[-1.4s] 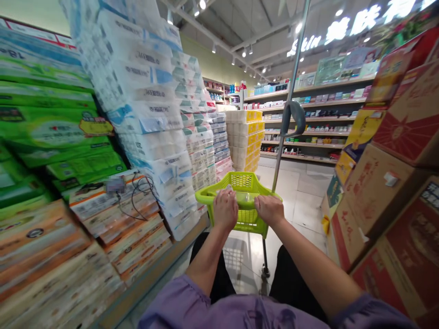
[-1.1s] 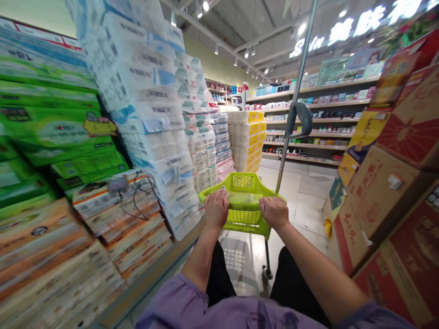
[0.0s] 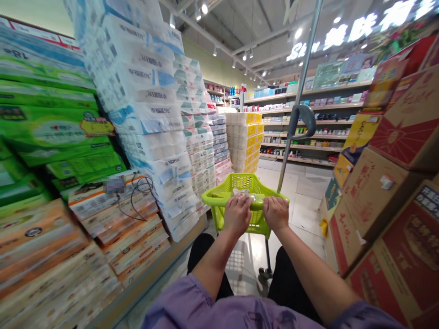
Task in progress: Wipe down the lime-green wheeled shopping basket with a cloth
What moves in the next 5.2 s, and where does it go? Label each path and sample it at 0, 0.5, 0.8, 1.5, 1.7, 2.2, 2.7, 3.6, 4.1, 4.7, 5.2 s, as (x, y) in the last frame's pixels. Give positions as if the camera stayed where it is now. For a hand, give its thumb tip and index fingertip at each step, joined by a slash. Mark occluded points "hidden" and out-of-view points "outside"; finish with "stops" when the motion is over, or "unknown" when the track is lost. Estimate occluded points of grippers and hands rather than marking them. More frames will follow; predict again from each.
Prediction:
small greyish-white cloth: (242, 195) hidden hidden hidden hidden hidden hidden (239, 194) (246, 193) (251, 192) (254, 192)
left hand: (245, 208)/(249, 199) (237, 202)/(239, 195) (241, 201)/(241, 191) (232, 203)/(236, 193) (231, 202)/(233, 192) (234, 203)/(235, 193) (233, 205)/(237, 197) (231, 192)/(234, 182) (236, 198)/(237, 196) stops
right hand: (266, 200)/(264, 203) (271, 199)/(269, 201) (272, 199)/(270, 202) (273, 198)/(272, 202) (272, 198)/(270, 202) (267, 198)/(264, 191) (249, 201)/(247, 194) (246, 195)/(242, 187) (246, 207)/(240, 194) (248, 204)/(242, 194) (252, 204)/(246, 196)

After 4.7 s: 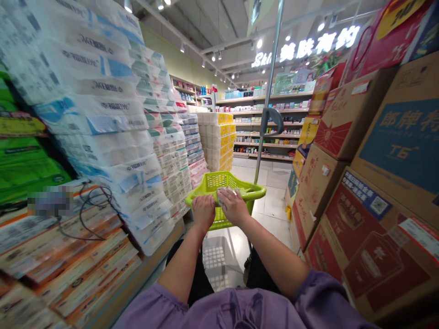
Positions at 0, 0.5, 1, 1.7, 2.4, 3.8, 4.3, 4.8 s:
small greyish-white cloth: (225, 191) (228, 191) (239, 192) (253, 193) (234, 195) (198, 202) (201, 206) (203, 210)
left hand: (213, 198)/(214, 197) (212, 199)/(213, 197) (206, 200)/(207, 198) (199, 201)/(202, 200) (211, 202)/(213, 200) (198, 204)/(197, 191) (210, 204)/(212, 197) (203, 201)/(204, 196)
right hand: (223, 203)/(217, 194) (227, 202)/(221, 195) (246, 195)/(243, 197) (257, 192)/(253, 194) (232, 211)/(229, 200) (226, 206)/(223, 197) stops

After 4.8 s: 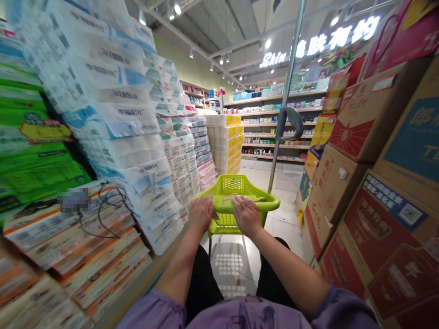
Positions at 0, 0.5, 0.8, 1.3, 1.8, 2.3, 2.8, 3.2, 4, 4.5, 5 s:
small greyish-white cloth: (213, 212) (210, 207) (206, 192) (205, 201) (213, 198) (218, 196) (213, 197) (228, 200) (235, 208) (241, 207) (250, 203)
left hand: (213, 204)/(214, 198) (209, 207)/(210, 195) (208, 197)/(210, 191) (208, 209)/(211, 199) (213, 210)/(216, 200) (215, 212)/(219, 199) (213, 211)/(215, 198) (226, 210)/(224, 193) (218, 207)/(217, 200) (219, 207)/(217, 200) (212, 205)/(213, 199)
right hand: (234, 208)/(231, 200) (234, 208)/(232, 200) (234, 208)/(231, 200) (236, 208)/(232, 199) (234, 208)/(232, 199) (235, 208)/(232, 200) (235, 208)/(231, 200) (232, 205)/(229, 192) (236, 211)/(231, 200) (239, 210)/(232, 202) (253, 210)/(245, 201)

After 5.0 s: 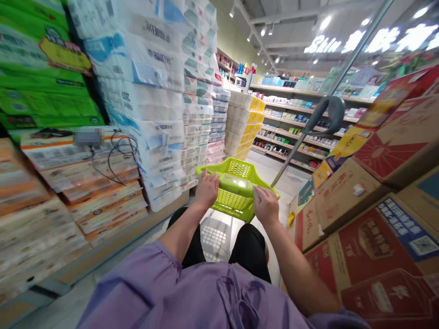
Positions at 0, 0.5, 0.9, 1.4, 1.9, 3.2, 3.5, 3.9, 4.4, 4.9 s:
lime-green wheeled shopping basket: (234, 188) (231, 187) (233, 186) (238, 184) (236, 186) (242, 193) (237, 196) stops
small greyish-white cloth: (256, 190) (260, 193) (243, 196) (229, 192) (231, 195) (239, 197) (208, 198) (207, 198) (208, 192) (206, 207)
left hand: (218, 181)/(219, 176) (211, 173)/(213, 173) (215, 173)/(217, 167) (221, 189)/(222, 191) (214, 187)/(216, 184) (212, 181)/(218, 180) (205, 180)/(211, 175) (202, 182)/(209, 177) (199, 187)/(207, 176) (199, 187)/(207, 176)
right hand: (257, 197)/(252, 187) (264, 195)/(257, 191) (245, 198)/(238, 188) (233, 204)/(229, 191) (234, 196)/(230, 185) (242, 197)/(238, 189) (217, 204)/(208, 201) (218, 208)/(205, 201) (216, 208)/(204, 201) (214, 214)/(203, 210)

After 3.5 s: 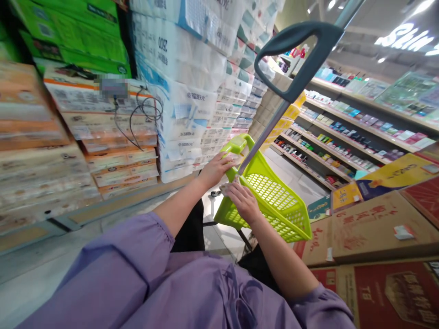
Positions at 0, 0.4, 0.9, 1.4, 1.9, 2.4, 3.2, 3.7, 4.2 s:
small greyish-white cloth: (227, 189) (224, 187) (226, 181) (219, 195) (217, 203) (220, 193) (223, 191) (231, 181) (249, 192)
left hand: (229, 169)/(237, 165) (225, 169)/(233, 166) (220, 174)/(231, 165) (219, 174)/(232, 165) (218, 175)/(232, 166) (218, 176)/(231, 166) (227, 180)/(231, 166) stops
right hand: (236, 198)/(227, 192) (232, 201)/(221, 190) (229, 200)/(219, 190) (225, 205)/(215, 197) (222, 208)/(215, 203) (227, 203)/(216, 196) (226, 202)/(217, 194) (238, 195)/(230, 185) (250, 192)/(249, 182)

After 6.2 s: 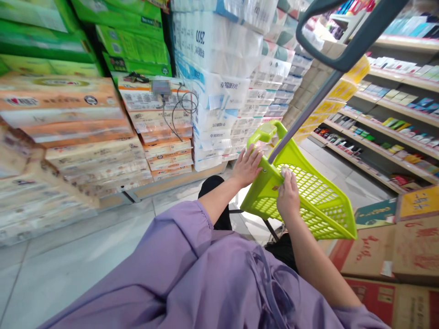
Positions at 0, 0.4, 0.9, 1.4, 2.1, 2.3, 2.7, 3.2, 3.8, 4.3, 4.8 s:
lime-green wheeled shopping basket: (294, 189) (297, 187) (291, 184) (292, 183) (289, 183) (288, 180) (288, 181) (292, 183) (293, 182) (305, 184) (302, 184)
small greyish-white cloth: (285, 172) (282, 168) (278, 168) (279, 174) (247, 183) (239, 188) (254, 171) (261, 195) (271, 193) (280, 168) (282, 173)
left hand: (261, 168)/(262, 154) (258, 165)/(261, 152) (256, 161)/(260, 151) (254, 160)/(260, 151) (249, 159)/(261, 151) (249, 160)/(260, 151) (249, 159)/(260, 151) (250, 159)/(260, 151) (252, 159)/(259, 150) (263, 172)/(279, 162) (264, 170)/(279, 160)
right hand: (285, 188)/(287, 173) (283, 185)/(285, 170) (281, 186)/(281, 170) (281, 184)/(274, 172) (253, 192)/(242, 186) (250, 190)/(237, 187) (257, 186)/(248, 179) (263, 195)/(257, 192) (274, 198)/(266, 192) (281, 180)/(278, 165) (282, 179)/(286, 169)

